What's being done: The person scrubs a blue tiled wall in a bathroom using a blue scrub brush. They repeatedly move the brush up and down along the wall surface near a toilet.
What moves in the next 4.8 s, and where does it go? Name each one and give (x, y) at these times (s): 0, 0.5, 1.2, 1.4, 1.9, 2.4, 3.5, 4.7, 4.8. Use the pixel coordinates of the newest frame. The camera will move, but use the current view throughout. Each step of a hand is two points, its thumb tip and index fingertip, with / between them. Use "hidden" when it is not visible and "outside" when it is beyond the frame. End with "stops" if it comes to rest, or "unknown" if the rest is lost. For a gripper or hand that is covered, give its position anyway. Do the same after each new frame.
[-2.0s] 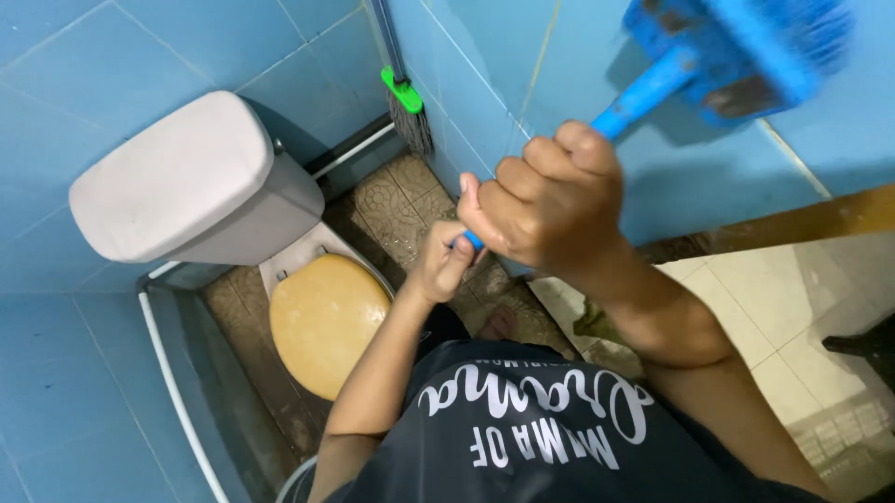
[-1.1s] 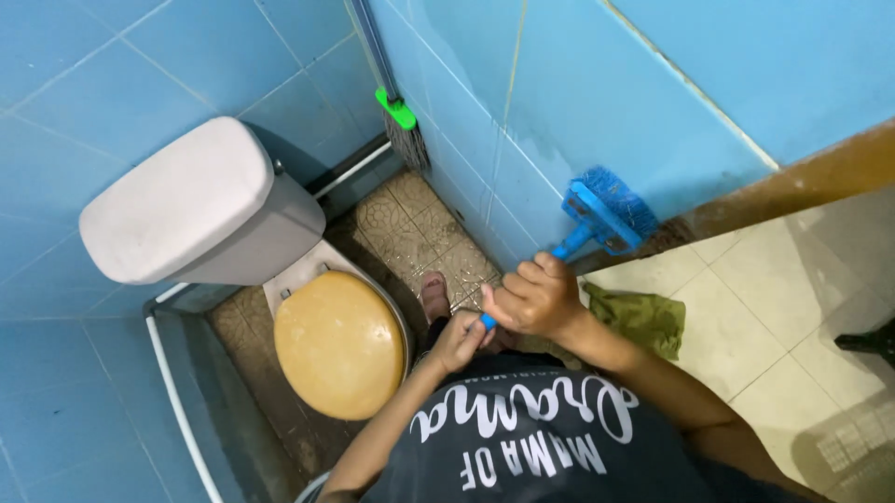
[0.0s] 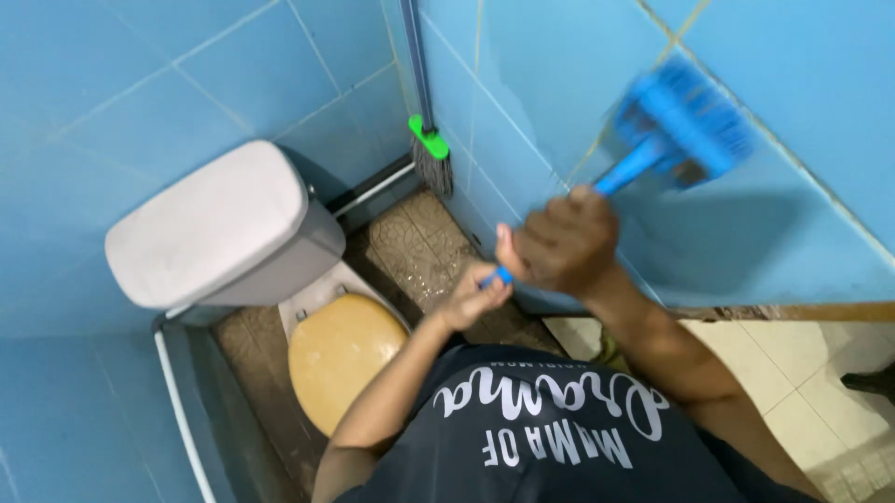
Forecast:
blue scrub brush: (640, 159) (662, 16) outside (492, 99) outside outside (557, 168) (638, 292) (679, 265)
left hand: (503, 276)/(501, 305) (470, 175)/(459, 206) (415, 133)/(429, 169) (423, 208)/(430, 241) (387, 88)/(417, 114) (385, 101)/(396, 136) (470, 277)/(486, 303) (539, 381)/(544, 401) (553, 363)/(561, 382)
right hand: (507, 225)/(531, 246) (460, 92)/(498, 129) (391, 39)/(421, 67) (398, 124)/(424, 147) (388, 41)/(413, 73) outside/(392, 39) (472, 208)/(500, 229) (574, 361)/(590, 367) (592, 360)/(609, 351)

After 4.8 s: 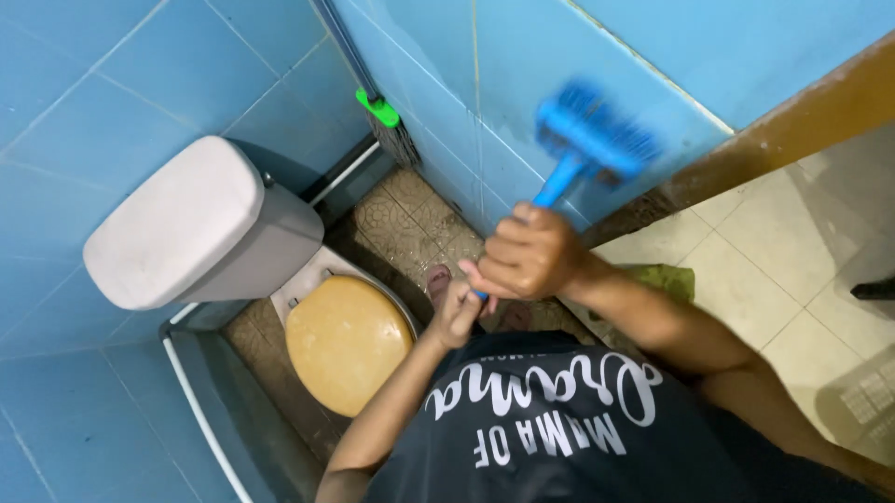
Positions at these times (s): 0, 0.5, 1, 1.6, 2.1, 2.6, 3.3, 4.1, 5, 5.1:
blue scrub brush: (565, 173) (558, 224) (504, 112) outside outside outside (346, 10) outside (457, 97) (471, 153)
left hand: (471, 292)/(493, 313) (486, 313)/(485, 326) (419, 232)/(443, 256) (320, 125)/(366, 147) (262, 70)/(314, 104) (293, 111)/(322, 143) (303, 132)/(334, 170) (267, 52)/(313, 101) (401, 219)/(424, 245) (428, 257)/(445, 278)
right hand: (472, 272)/(499, 265) (478, 284)/(500, 286) (401, 181)/(427, 196) (295, 81)/(333, 95) outside (221, 11)/(251, 30) (253, 46)/(282, 68) outside (365, 153)/(394, 166) (394, 197)/(416, 208)

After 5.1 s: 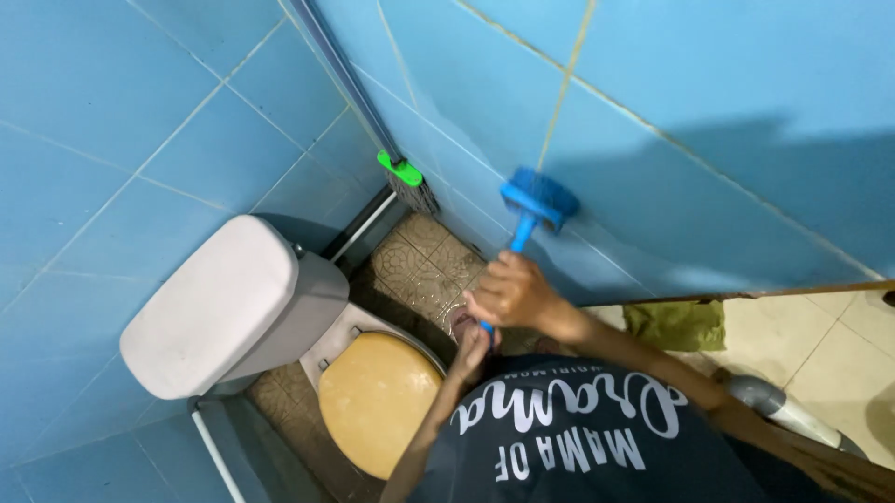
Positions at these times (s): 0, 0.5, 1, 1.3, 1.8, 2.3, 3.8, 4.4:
blue scrub brush: (524, 228) (672, 175) (695, 249) (716, 281) (699, 197) (616, 284) (423, 140) (393, 103)
left hand: (484, 330)/(500, 346) (505, 337)/(519, 354) (535, 383)/(544, 395) (569, 375)/(582, 401) (528, 358)/(549, 363) (536, 376)/(543, 402) (384, 241)/(394, 272) (369, 217)/(398, 240)
right hand: (463, 291)/(484, 298) (528, 309)/(565, 319) (580, 401)/(598, 377) (601, 394)/(627, 389) (576, 365)/(609, 347) (543, 368)/(570, 368) (335, 189)/(369, 204) (320, 153)/(345, 167)

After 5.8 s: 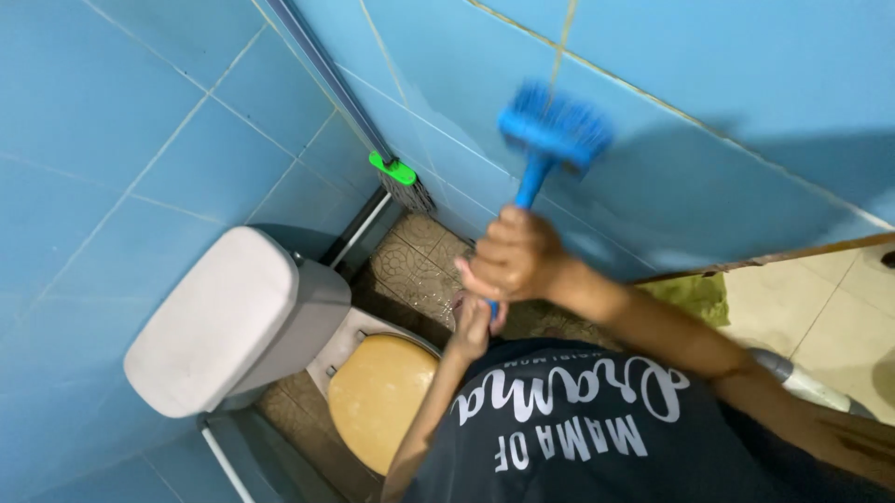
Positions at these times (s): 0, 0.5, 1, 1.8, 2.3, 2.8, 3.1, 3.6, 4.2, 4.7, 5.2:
blue scrub brush: (536, 173) (703, 165) (652, 259) (571, 178) (494, 191) outside (409, 155) (356, 11) outside (467, 135) (530, 213)
left hand: (480, 302)/(504, 317) (546, 348)/(560, 372) (555, 385)/(566, 409) (452, 292)/(454, 308) (438, 299)/(439, 324) (297, 159)/(335, 188) (378, 260)/(405, 288) (332, 171)/(366, 203) (344, 182)/(379, 205) (405, 257)/(431, 272) (477, 305)/(491, 301)
right hand: (464, 260)/(490, 269) (561, 324)/(598, 333) (583, 364)/(610, 367) (453, 263)/(474, 265) (409, 251)/(442, 261) (230, 75)/(277, 96) (333, 204)/(360, 213) (241, 88)/(282, 103) (278, 96)/(322, 114) (381, 202)/(411, 208) (472, 272)/(494, 276)

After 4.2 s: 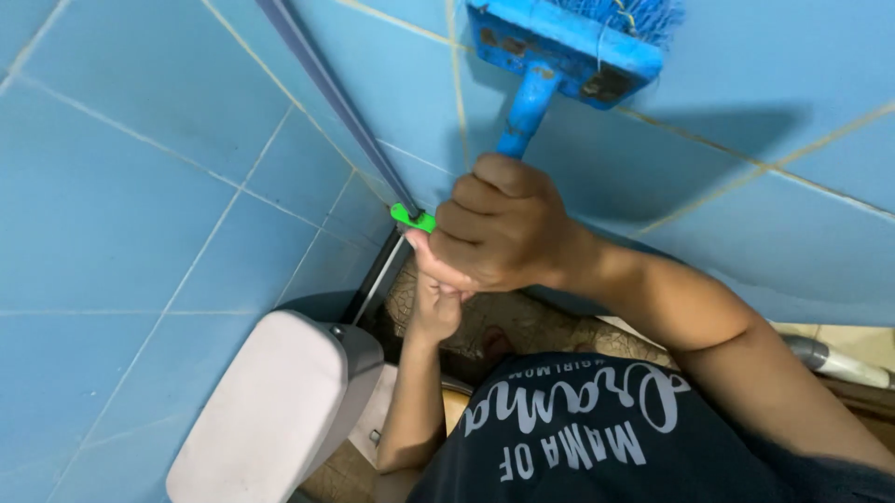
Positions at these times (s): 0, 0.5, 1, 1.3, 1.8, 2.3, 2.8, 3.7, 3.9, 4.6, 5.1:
blue scrub brush: (531, 101) (571, 219) (639, 285) (706, 271) (712, 324) (792, 306) outside (726, 319) (763, 322) (818, 321) (734, 329)
left hand: (447, 290)/(471, 298) (511, 352)/(527, 355) (586, 385)/(586, 370) (626, 419)/(637, 408) (645, 412)/(654, 432) (700, 436)/(697, 431) (752, 440)/(731, 433) (646, 427)/(648, 410) (682, 447)/(682, 449) (703, 453)/(698, 460) (658, 434)/(653, 447)
right hand: (421, 243)/(462, 249) (523, 325)/(545, 320) (627, 382)/(638, 374) (688, 416)/(697, 398) (699, 428)/(725, 431) (747, 434)/(771, 435) (855, 471)/(876, 451) (755, 461)/(765, 445) (775, 472)/(788, 457) (833, 495)/(849, 478) (758, 462)/(776, 453)

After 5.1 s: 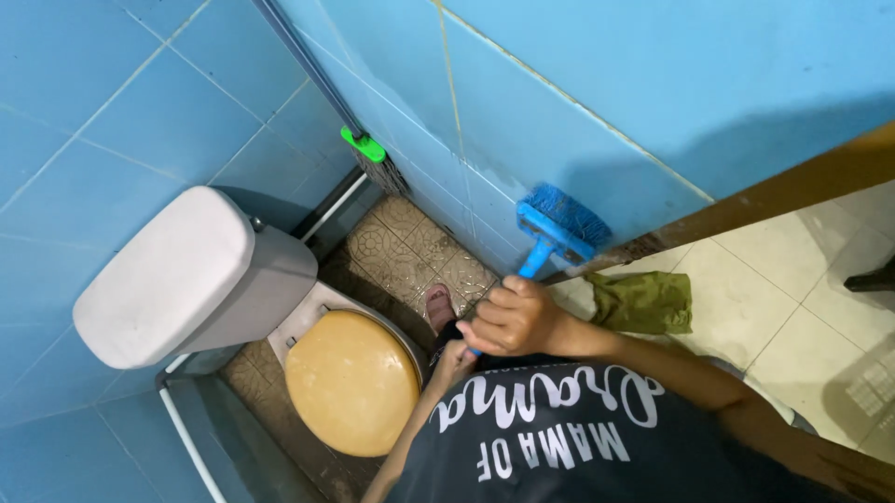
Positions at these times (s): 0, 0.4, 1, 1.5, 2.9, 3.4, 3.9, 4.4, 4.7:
blue scrub brush: (540, 251) (539, 197) (568, 203) (585, 177) (484, 71) (444, 111) (486, 195) (531, 221) (588, 176)
left hand: (475, 349)/(474, 365) (457, 321)/(475, 343) (454, 300)/(457, 319) (430, 291)/(427, 307) (382, 249)/(413, 274) (391, 264)/(421, 296) (436, 310)/(459, 333) (449, 321)/(467, 335) (442, 319)/(455, 329)
right hand: (459, 320)/(489, 327) (436, 294)/(461, 290) (437, 284)/(465, 284) (409, 260)/(443, 262) (337, 191)/(388, 217) (348, 205)/(386, 220) (409, 276)/(436, 279) (430, 298)/(462, 295) (431, 281)/(469, 288)

